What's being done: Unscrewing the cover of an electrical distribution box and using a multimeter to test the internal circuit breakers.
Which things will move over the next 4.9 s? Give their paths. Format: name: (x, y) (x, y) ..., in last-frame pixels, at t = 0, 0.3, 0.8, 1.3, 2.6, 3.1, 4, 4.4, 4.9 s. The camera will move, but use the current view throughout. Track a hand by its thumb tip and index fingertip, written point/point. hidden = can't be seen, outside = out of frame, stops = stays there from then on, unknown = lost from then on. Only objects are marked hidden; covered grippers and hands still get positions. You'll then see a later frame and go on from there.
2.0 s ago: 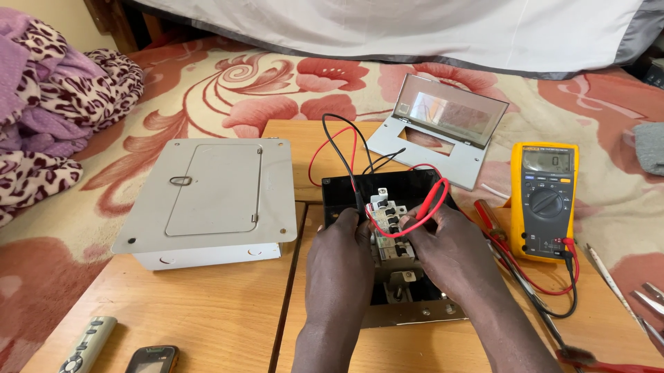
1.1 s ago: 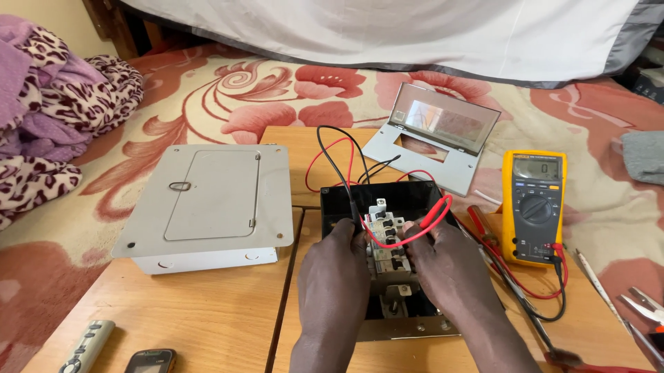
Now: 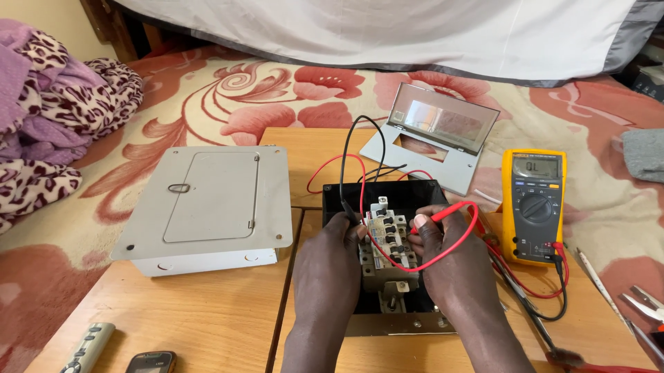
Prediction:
red multimeter probe: (442, 213) (438, 215) (445, 213) (449, 203) (425, 210) (427, 226) (430, 241) (423, 243) (436, 235)
left hand: (359, 224)/(356, 233) (359, 227)/(355, 233) (357, 219)/(347, 251) (347, 228)/(356, 229) (356, 230)/(350, 240) (357, 233)/(352, 240) (361, 231)/(358, 245) stops
right hand: (421, 216)/(414, 217) (420, 221)/(413, 218) (424, 217)/(427, 214) (425, 206)/(421, 218) (416, 221)/(409, 220) (401, 236)/(400, 247) (398, 245)/(388, 242) (393, 240)/(373, 239) (409, 231)/(401, 240)

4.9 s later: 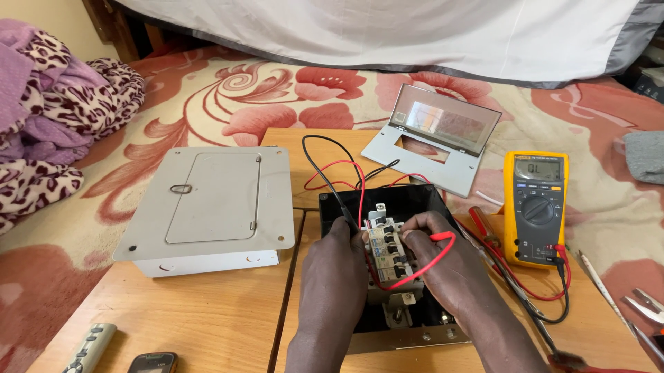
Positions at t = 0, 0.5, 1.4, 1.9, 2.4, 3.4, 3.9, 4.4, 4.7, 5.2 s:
red multimeter probe: (438, 237) (440, 225) (438, 222) (437, 223) (445, 225) (452, 212) (453, 214) (443, 216) (434, 217) (434, 224)
black multimeter probe: (348, 217) (348, 217) (349, 218) (349, 218) (355, 219) (357, 221) stops
right hand: (410, 233)/(403, 242) (405, 226)/(415, 242) (405, 223)/(417, 242) (405, 226)/(417, 241) (419, 228)/(430, 229) (427, 220)/(429, 222) (428, 222)/(432, 222) (422, 227)/(425, 228) (409, 231)/(410, 238) (412, 237)/(405, 240)

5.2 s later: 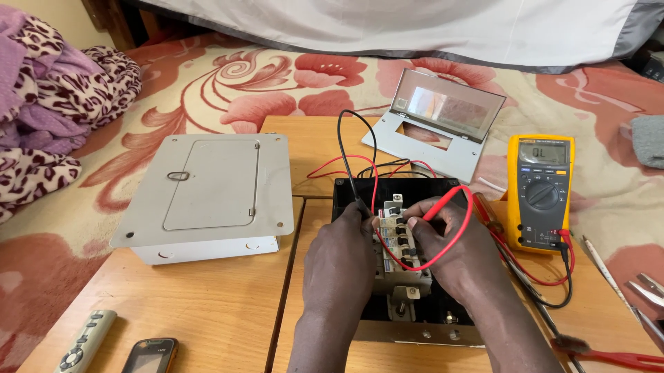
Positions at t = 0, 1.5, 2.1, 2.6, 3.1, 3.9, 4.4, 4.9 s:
red multimeter probe: (437, 207) (438, 216) (434, 214) (445, 204) (448, 213) (453, 202) (432, 201) (423, 212)
black multimeter probe: (362, 207) (363, 209) (362, 209) (358, 206) (346, 201) stops
left hand: (370, 217)/(366, 237) (368, 219)/(369, 234) (370, 216)/(366, 235) (369, 215)/(368, 229) (354, 210)/(357, 219) (358, 215)/(359, 226) stops
right hand: (414, 221)/(406, 224) (419, 228)/(396, 216) (416, 226)/(393, 218) (419, 212)/(406, 221) (419, 222)/(417, 241) (432, 199)/(425, 201) (416, 204)/(413, 223) (403, 222)/(395, 224)

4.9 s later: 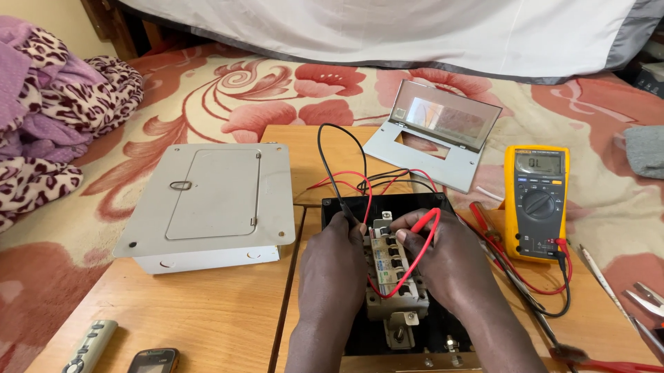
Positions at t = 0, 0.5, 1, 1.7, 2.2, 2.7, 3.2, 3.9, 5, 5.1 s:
red multimeter probe: (421, 223) (419, 226) (418, 228) (409, 229) (417, 227) (419, 232) (420, 229) (412, 204) stops
right hand: (402, 233)/(394, 234) (401, 237)/(380, 228) (407, 240)/(379, 233) (404, 239)/(376, 233) (407, 237)/(397, 225) (409, 240)/(379, 227) (401, 232)/(399, 225) (404, 215)/(403, 224) stops

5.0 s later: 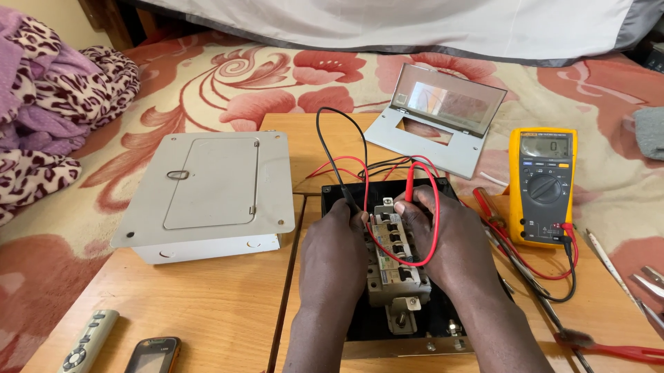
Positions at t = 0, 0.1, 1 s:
red multimeter probe: (409, 192) (409, 192) (453, 169)
black multimeter probe: (350, 200) (350, 200) (331, 187)
left hand: (357, 214)/(357, 229) (357, 214)/(357, 229) (350, 197)/(355, 227)
right hand: (401, 202)/(400, 208) (401, 202)/(400, 207) (439, 182)/(434, 196)

